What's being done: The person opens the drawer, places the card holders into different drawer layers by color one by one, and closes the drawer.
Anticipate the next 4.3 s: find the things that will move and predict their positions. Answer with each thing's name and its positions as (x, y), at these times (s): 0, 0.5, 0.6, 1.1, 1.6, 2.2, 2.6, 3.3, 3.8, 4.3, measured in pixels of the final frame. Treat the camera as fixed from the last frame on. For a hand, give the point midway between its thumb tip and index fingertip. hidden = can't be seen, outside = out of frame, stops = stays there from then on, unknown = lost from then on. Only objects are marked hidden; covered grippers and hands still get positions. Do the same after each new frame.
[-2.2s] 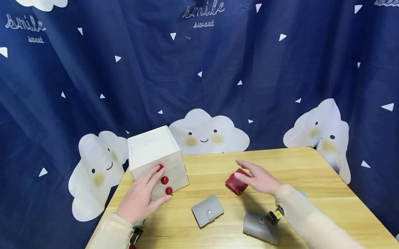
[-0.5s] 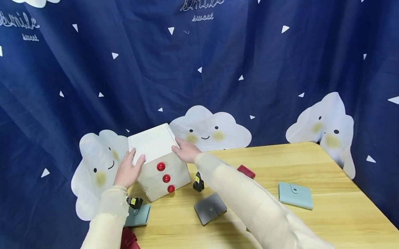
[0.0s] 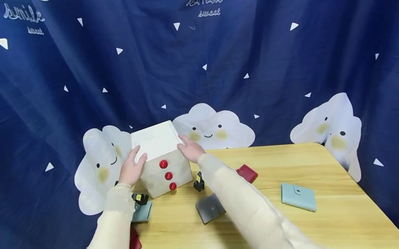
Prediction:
white drawer box with red knobs: (161, 158) (162, 158) (162, 158) (168, 159) (179, 159) (188, 159) (187, 160) (191, 159) (199, 156) (211, 153)
white drawer with red knob: (163, 162) (164, 162) (164, 162) (170, 163) (180, 164) (189, 164) (189, 165) (192, 164) (200, 162) (211, 158)
dark red card holder: (247, 174) (247, 174) (247, 174) (247, 174) (247, 174) (247, 174) (247, 174) (247, 174) (247, 174) (244, 186)
right hand: (176, 139) (178, 139) (179, 139) (186, 141) (198, 142) (203, 140) (189, 142) (190, 143) (199, 141) (211, 138)

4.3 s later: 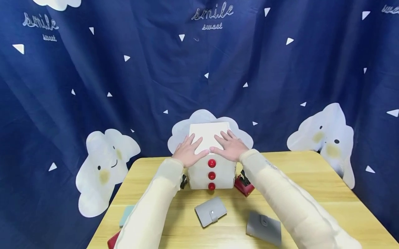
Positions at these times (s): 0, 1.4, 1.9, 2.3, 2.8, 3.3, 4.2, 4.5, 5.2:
white drawer box with red knobs: (212, 156) (228, 154) (224, 152) (226, 152) (229, 149) stops
white drawer with red knob: (212, 161) (229, 158) stops
dark red card holder: (244, 186) (261, 184) stops
right hand: (212, 142) (231, 139) (228, 138) unknown

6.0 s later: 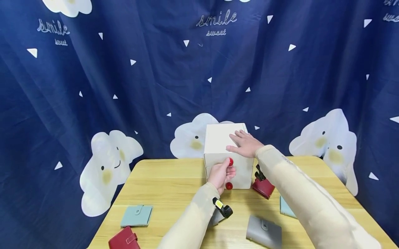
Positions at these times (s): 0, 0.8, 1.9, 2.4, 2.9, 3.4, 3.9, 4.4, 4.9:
white drawer with red knob: (229, 160) (229, 161) (231, 165) (231, 168) (232, 169) (232, 171) (232, 173) stops
left hand: (232, 162) (232, 166) (234, 175) (234, 179) (235, 181) (236, 185) (236, 190) (236, 194) (236, 196)

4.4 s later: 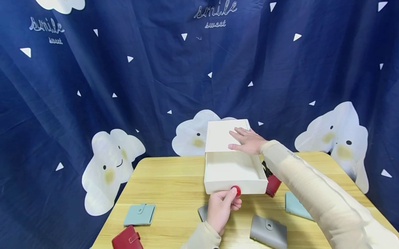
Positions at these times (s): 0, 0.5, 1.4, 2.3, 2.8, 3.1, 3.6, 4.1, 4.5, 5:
gray card holder: (203, 211) (203, 211) (203, 211) (203, 211) (203, 211) (203, 211) (221, 210) (218, 212) (206, 210) (190, 206)
left hand: (238, 194) (238, 197) (237, 197) (219, 204) (210, 208) (212, 209) (213, 212) (209, 212) (196, 210) (181, 206)

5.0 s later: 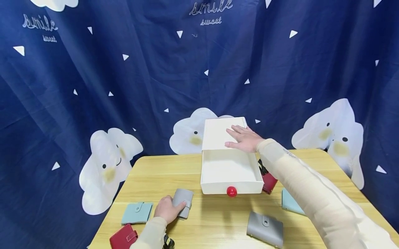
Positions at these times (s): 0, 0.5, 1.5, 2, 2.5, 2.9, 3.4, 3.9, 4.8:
gray card holder: (183, 203) (180, 204) (182, 204) (183, 204) (183, 202) (183, 198) (183, 192) (180, 181) (188, 168)
left hand: (179, 204) (173, 206) (174, 206) (175, 207) (176, 207) (178, 203) (178, 195) (175, 185) (178, 168)

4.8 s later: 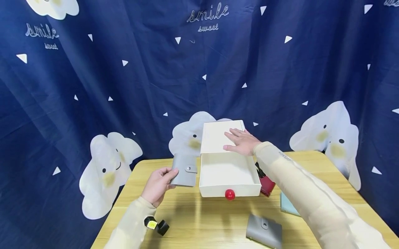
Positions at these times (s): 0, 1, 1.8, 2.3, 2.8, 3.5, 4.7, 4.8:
gray card holder: (184, 170) (205, 161) (221, 166) (227, 168) (232, 165) (237, 164) stops
left hand: (177, 171) (199, 161) (217, 164) (223, 167) (227, 163) (231, 162) (229, 169) (229, 169)

